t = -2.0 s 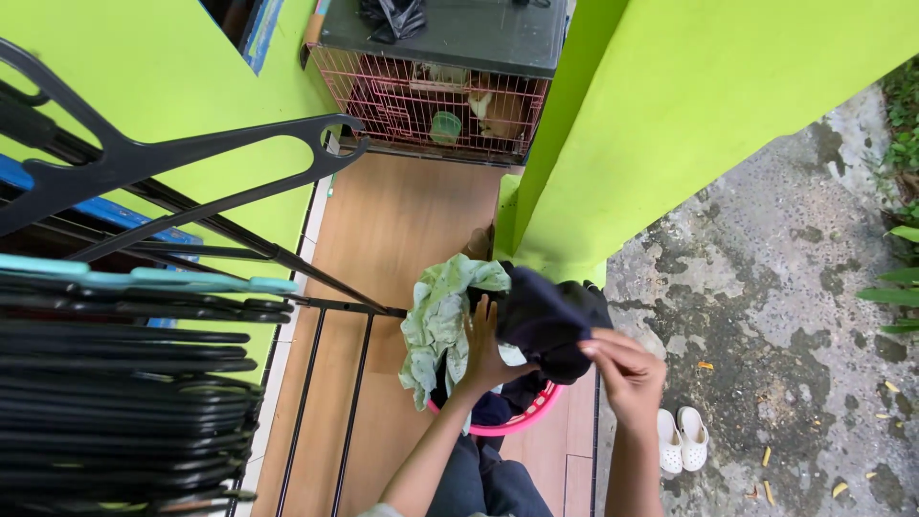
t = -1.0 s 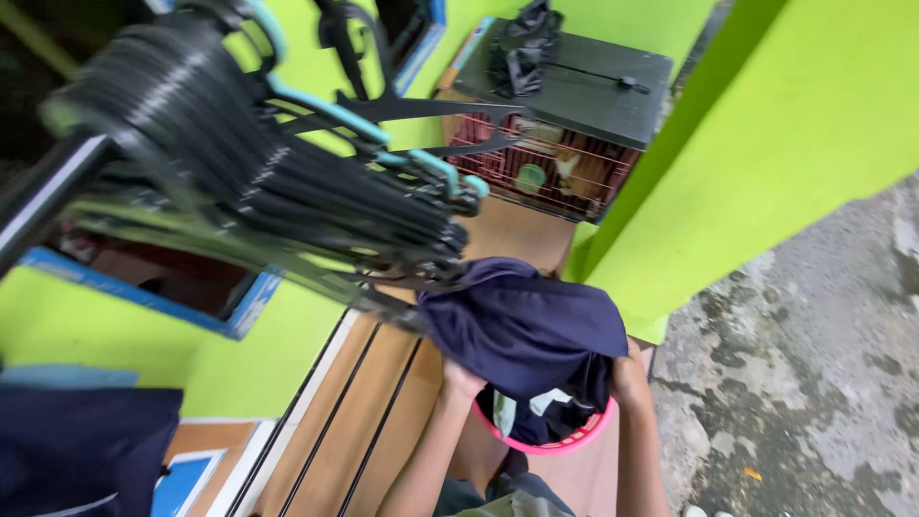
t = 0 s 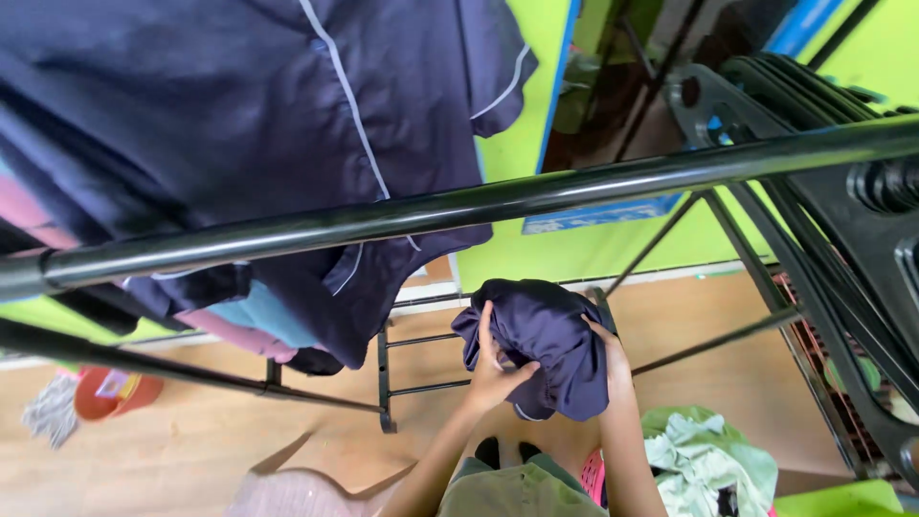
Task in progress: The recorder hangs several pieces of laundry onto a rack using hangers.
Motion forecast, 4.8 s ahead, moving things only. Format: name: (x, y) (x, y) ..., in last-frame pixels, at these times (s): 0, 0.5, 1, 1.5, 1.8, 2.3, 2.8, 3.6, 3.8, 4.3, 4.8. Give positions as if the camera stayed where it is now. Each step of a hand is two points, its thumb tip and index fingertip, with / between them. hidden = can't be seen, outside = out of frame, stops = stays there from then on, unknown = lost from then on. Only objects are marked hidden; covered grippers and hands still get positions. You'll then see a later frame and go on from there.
navy satin shorts: (543, 342) (500, 345) (487, 350) (499, 318) (484, 317) (479, 334) (494, 274) (505, 382) (512, 384) (462, 384) (450, 375)
black plastic hanger: (854, 258) (854, 258) (854, 258) (854, 258) (854, 258) (854, 258) (854, 258) (854, 258) (854, 258) (810, 220) (819, 209)
left hand: (535, 362)/(484, 301) (498, 306)/(487, 303) (498, 310)/(485, 298) (451, 316)/(435, 291) (381, 313)/(387, 292) (393, 286)/(393, 269) (398, 272)/(417, 240) (396, 352)/(431, 345) (403, 368)/(427, 368) (420, 352)/(424, 322) (400, 336)/(402, 303)
right hand: (586, 320)/(574, 304) (538, 315)/(551, 285) (502, 338)/(506, 313) (559, 294)/(534, 273) (595, 266)/(577, 242) (563, 296)/(542, 289) (615, 242)/(598, 209) (589, 323)/(576, 312) (611, 352)/(596, 306) (826, 284)/(838, 262) (850, 291)/(859, 261)

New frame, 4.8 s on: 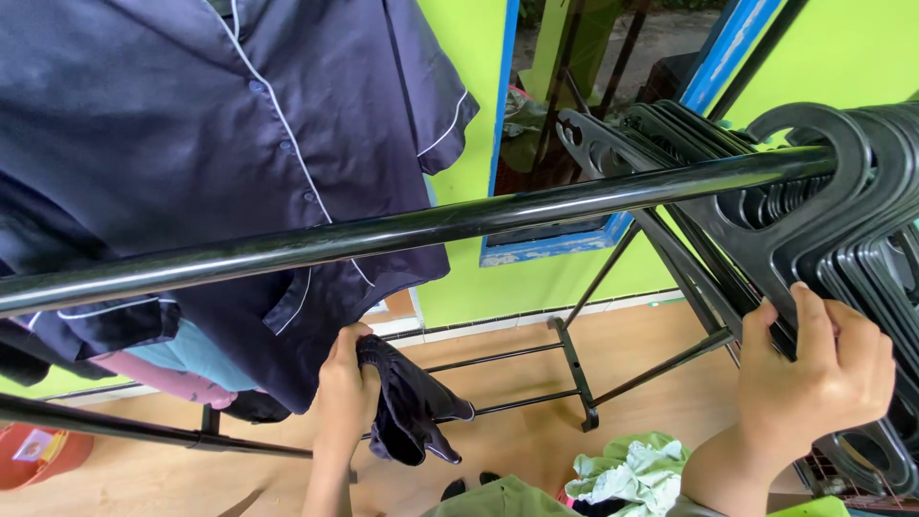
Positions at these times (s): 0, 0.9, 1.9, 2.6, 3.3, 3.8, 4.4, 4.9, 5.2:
navy satin shorts: (408, 405) (384, 388) (358, 391) (396, 378) (415, 377) (448, 374) (459, 366) (456, 368) (427, 372)
black plastic hanger: (761, 258) (547, 350) (457, 348) (403, 321) (423, 324) (435, 326) (469, 314) (454, 300) (455, 317)
left hand: (358, 363)/(362, 328) (352, 311)/(344, 307) (415, 332)/(402, 321) (350, 312)/(334, 298) (398, 327)/(380, 314) (405, 320)/(386, 312) (377, 362)/(368, 334) (365, 340)/(343, 338) (360, 354)/(344, 337)
right hand: (788, 336)/(795, 309) (605, 374)/(614, 360) (491, 357)/(495, 345) (504, 358)/(515, 360) (501, 340)/(508, 292) (505, 333)/(502, 312) (543, 315)/(538, 299) (531, 385)/(529, 344) (529, 319)/(539, 298)

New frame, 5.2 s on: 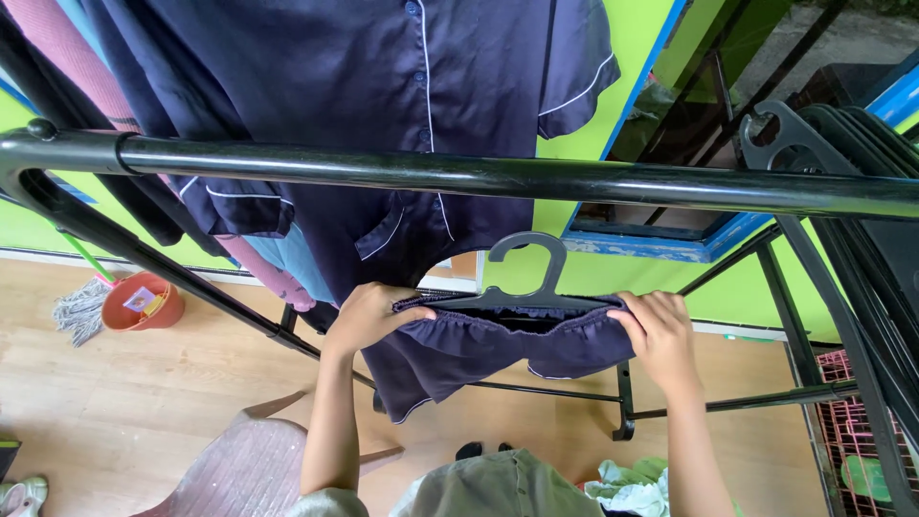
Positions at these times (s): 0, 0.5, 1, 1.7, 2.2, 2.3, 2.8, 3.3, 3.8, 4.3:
navy satin shorts: (495, 349) (511, 355) (518, 358) (519, 332) (522, 332) (522, 324) (517, 327) (504, 339) (496, 344) (488, 337)
black plastic hanger: (534, 300) (531, 293) (529, 297) (564, 281) (554, 271) (543, 266) (502, 256) (518, 281) (528, 268) (495, 251)
left hand: (435, 319)/(421, 302) (434, 313)/(418, 292) (437, 309)/(415, 287) (355, 285)/(359, 277) (415, 294)/(401, 275) (404, 286)/(389, 268) (366, 286)/(360, 274) (377, 307)/(367, 290) (373, 315)/(362, 291) (361, 283)/(344, 259)
right hand: (608, 316)/(622, 296) (633, 304)/(637, 298) (629, 316)/(645, 303) (674, 310)/(686, 290) (664, 296)/(677, 274) (665, 299)/(683, 274) (677, 307)/(698, 270) (629, 293)/(647, 278) (633, 269)/(647, 258) (617, 239)/(629, 225)

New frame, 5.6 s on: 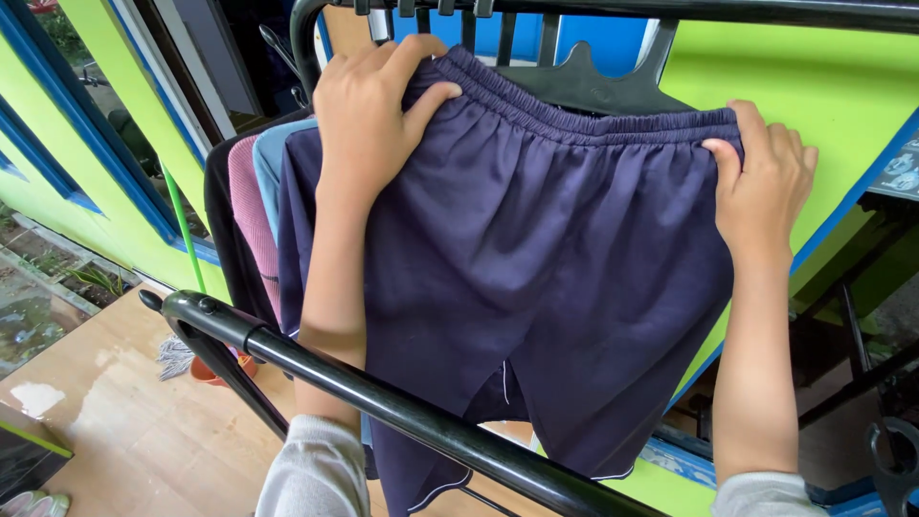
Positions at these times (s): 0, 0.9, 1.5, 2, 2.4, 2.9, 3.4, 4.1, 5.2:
navy satin shorts: (538, 266) (572, 277) (572, 277) (572, 277) (532, 279) (517, 288) (523, 291) (508, 286) (518, 284)
left hand: (461, 84)/(435, 51) (512, 253)/(498, 191) (472, 344)/(455, 321) (441, 359)/(422, 343) (436, 338)/(412, 316) (456, 368)/(439, 327) (400, 385)/(409, 384) (436, 393)/(446, 382) (348, 419)/(305, 424)
right hand: (709, 147)/(736, 121) (651, 201)/(714, 142) (615, 357)/(640, 313) (560, 385)/(580, 348) (551, 392)/(574, 351) (521, 401)/(535, 360) (503, 373)/(509, 360) (560, 389)/(567, 404) (601, 363)/(621, 362)

